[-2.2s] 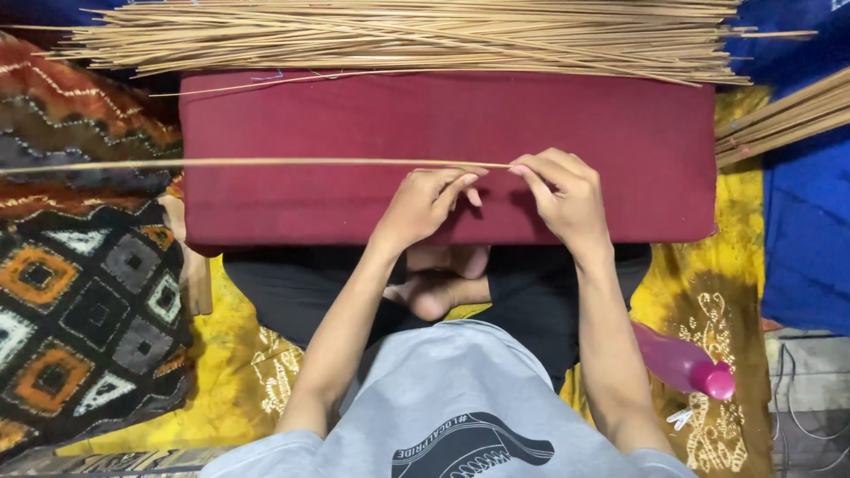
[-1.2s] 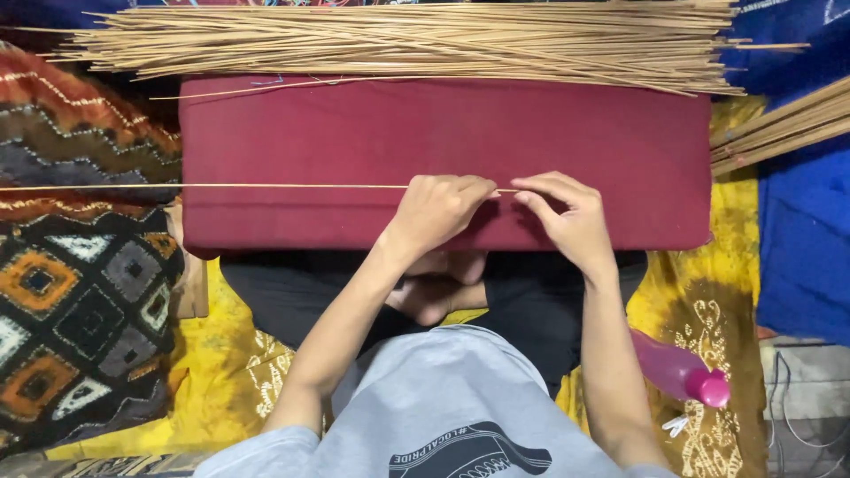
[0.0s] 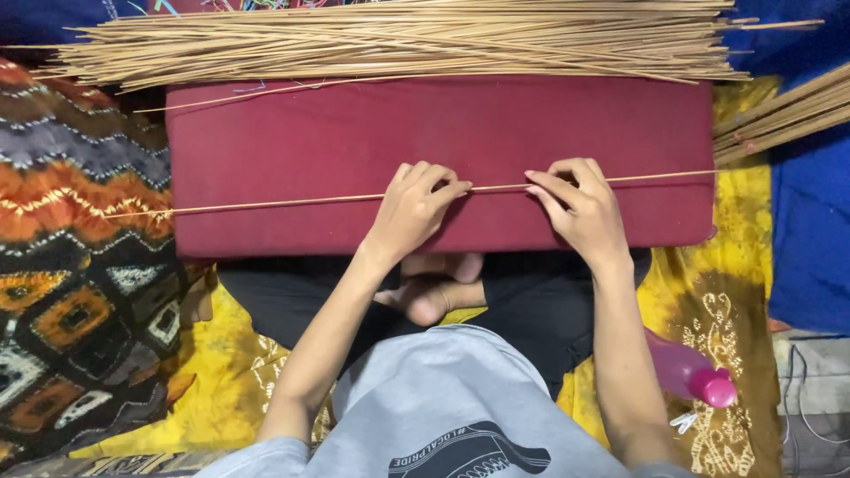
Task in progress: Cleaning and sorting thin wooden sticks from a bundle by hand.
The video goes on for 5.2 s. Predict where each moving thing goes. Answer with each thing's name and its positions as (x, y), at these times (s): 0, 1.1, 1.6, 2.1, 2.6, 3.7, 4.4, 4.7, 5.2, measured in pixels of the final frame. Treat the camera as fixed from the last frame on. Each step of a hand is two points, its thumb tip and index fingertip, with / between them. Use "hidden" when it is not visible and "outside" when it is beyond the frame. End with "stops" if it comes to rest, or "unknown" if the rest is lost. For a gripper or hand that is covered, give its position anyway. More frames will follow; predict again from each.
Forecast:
thin wooden stick: (414, 194) (430, 185) (413, 183) stops
thin wooden stick: hidden hidden (402, 74) (394, 104) (250, 186) (175, 210) (178, 217) (173, 218) (165, 214)
left hand: (461, 189)/(467, 189) (465, 178)/(468, 164) (487, 55)/(479, 47) (488, 100)/(499, 86) (430, 172)/(446, 171) (460, 188)/(478, 187) (456, 187)/(469, 186) stops
right hand: (531, 189)/(529, 181) (556, 166)/(554, 155) (563, 72)/(564, 68) (529, 101)/(528, 90) (516, 169)/(502, 165) (502, 186)/(502, 183) (512, 173)/(508, 187) (506, 178)/(501, 197) (504, 190)/(495, 193)

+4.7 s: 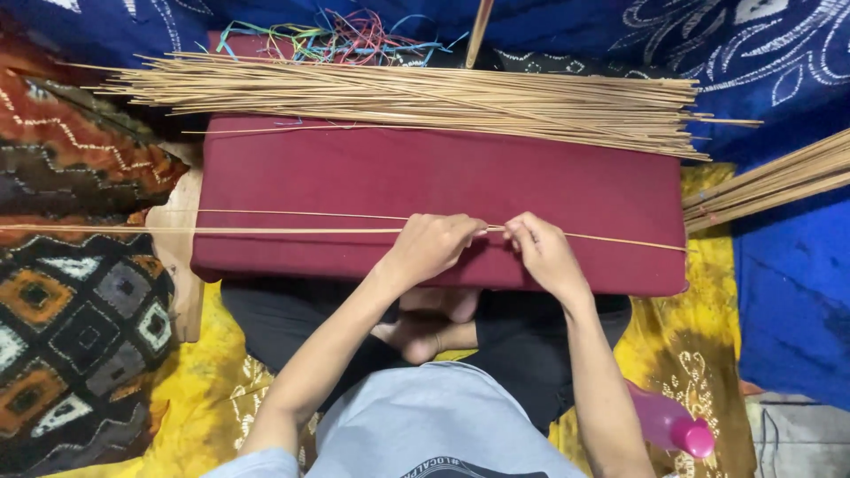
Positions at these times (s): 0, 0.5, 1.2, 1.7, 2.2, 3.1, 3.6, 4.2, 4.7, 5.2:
thin wooden stick: (212, 230) (207, 224) (228, 213) (277, 219) (341, 219) (419, 216) (463, 216) (526, 222) (550, 234) (564, 241)
left hand: (471, 231)/(481, 232) (474, 229)/(476, 229) (468, 235)/(476, 231) (455, 227)/(461, 228) (457, 224)/(465, 227) (444, 220)/(451, 217) (443, 218)/(450, 217) (448, 217)/(452, 216) (459, 226)/(462, 224) (454, 224)/(460, 222)
right hand: (512, 223)/(506, 240) (512, 232)/(503, 235) (489, 239)/(483, 232) (500, 232)/(497, 227) (504, 228)/(499, 222) (512, 222)/(507, 216) (509, 222)/(504, 216) (495, 226)/(490, 218) (482, 233)/(476, 228) (488, 233)/(482, 226)

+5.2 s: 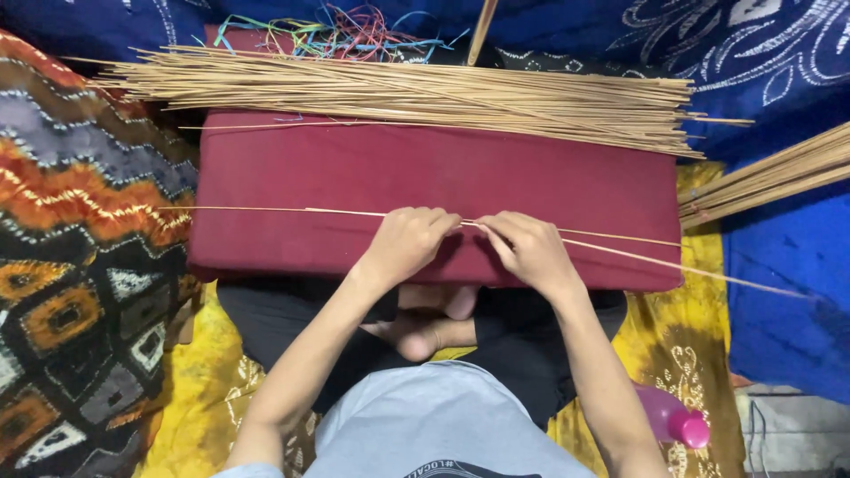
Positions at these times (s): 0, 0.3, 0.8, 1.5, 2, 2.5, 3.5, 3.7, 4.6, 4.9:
thin wooden stick: (560, 239) (577, 233) (631, 243) (668, 238) (632, 228) (548, 235) (453, 217) (409, 212) (371, 192) (328, 212)
left hand: (451, 223)/(457, 221) (443, 218)/(447, 216) (430, 219)/(442, 219) (421, 222)/(427, 216) (352, 198)/(335, 155) (382, 194)/(397, 192) (411, 213)/(423, 212) (392, 208)/(403, 206) (454, 241)/(471, 228) (442, 218)/(454, 217)
right hand: (485, 231)/(478, 225) (491, 227)/(487, 220) (489, 230)/(481, 223) (449, 229)/(438, 227) (464, 209)/(453, 206) (460, 218)/(451, 215) (469, 219)/(465, 218) (479, 220)/(475, 217) (505, 218)/(499, 211) (498, 229)/(493, 223)

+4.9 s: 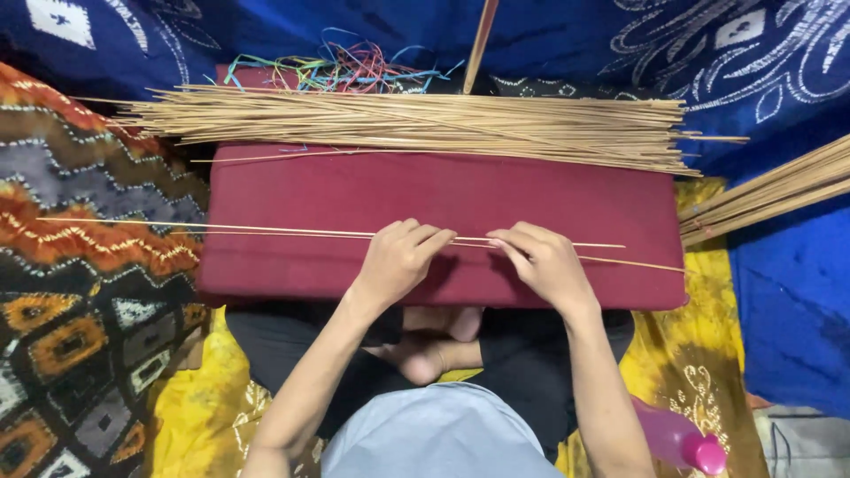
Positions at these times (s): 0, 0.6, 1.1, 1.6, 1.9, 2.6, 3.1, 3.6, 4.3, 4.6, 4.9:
thin wooden stick: (332, 232) (264, 240) (249, 245) (236, 244) (232, 244) (264, 249) (260, 250) (253, 257) (322, 237) (325, 237) (359, 236)
left hand: (441, 235)/(452, 234) (449, 242)/(461, 241) (433, 235)/(449, 236) (449, 241)/(446, 240) (446, 242)/(443, 244) (464, 246)/(469, 245) (465, 252)/(471, 250) (463, 250)/(471, 247) (443, 239)/(446, 237) stops
right hand: (497, 245)/(491, 239) (499, 245)/(493, 241) (543, 228)/(536, 224) (603, 216)/(586, 221) (601, 213)/(581, 224) (566, 228)/(543, 260) (514, 242)/(509, 267) (489, 250)/(489, 232) (502, 240)/(495, 236) (494, 246)/(489, 241) (488, 245)/(486, 240)

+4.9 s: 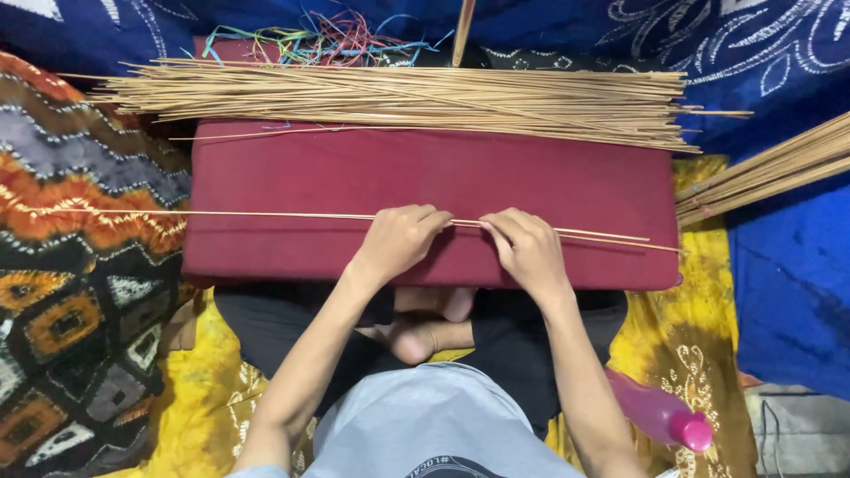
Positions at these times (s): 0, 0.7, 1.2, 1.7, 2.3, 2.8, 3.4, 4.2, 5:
thin wooden stick: (352, 216) (427, 215) (447, 216) (474, 221) (533, 218) (512, 217) (465, 218) (474, 215) (533, 208)
left hand: (443, 222)/(448, 220) (438, 216)/(443, 215) (426, 219)/(432, 218) (432, 223)/(439, 221) (412, 216)/(421, 215) (427, 218)/(430, 219) (436, 219)/(439, 217) (424, 223)/(420, 223) (411, 209)/(414, 205)
right hand: (484, 226)/(482, 221) (483, 224)/(477, 221) (479, 220)/(475, 217) (468, 226)/(466, 221) (483, 218)/(481, 214) (469, 220)/(465, 214) (462, 220)/(456, 219) (469, 215)/(463, 215) (477, 212)/(470, 204)

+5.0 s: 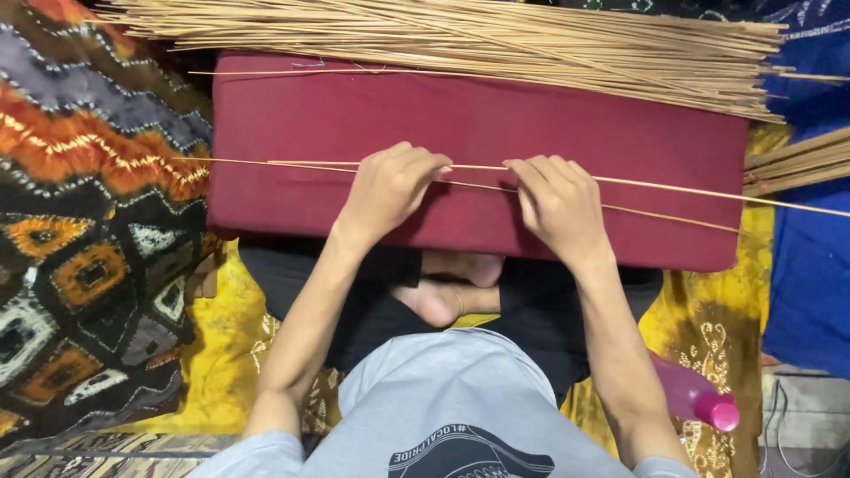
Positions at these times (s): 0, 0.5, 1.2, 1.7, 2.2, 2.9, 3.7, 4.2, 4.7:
thin wooden stick: (458, 183) (458, 183) (458, 183) (458, 183) (458, 183) (458, 183) (458, 183) (458, 183) (483, 187)
thin wooden stick: (584, 177) (634, 204) (679, 279) (698, 239) (644, 199) (560, 194) (370, 174) (397, 178) (453, 183)
left hand: (443, 168)/(447, 164) (429, 173)/(434, 171) (444, 180)/(452, 183) (372, 161)/(348, 111) (439, 172)/(460, 167) (458, 185)/(484, 183) (445, 181)/(460, 182) (476, 182)/(483, 186) (515, 185)/(521, 189)
right hand: (517, 177)/(510, 167) (502, 189)/(487, 182) (486, 199)/(475, 194) (485, 184)/(471, 178) (497, 182)/(491, 178) (495, 192)/(486, 188) (517, 199)/(515, 195) (572, 200)/(576, 184) (777, 225)/(779, 196)

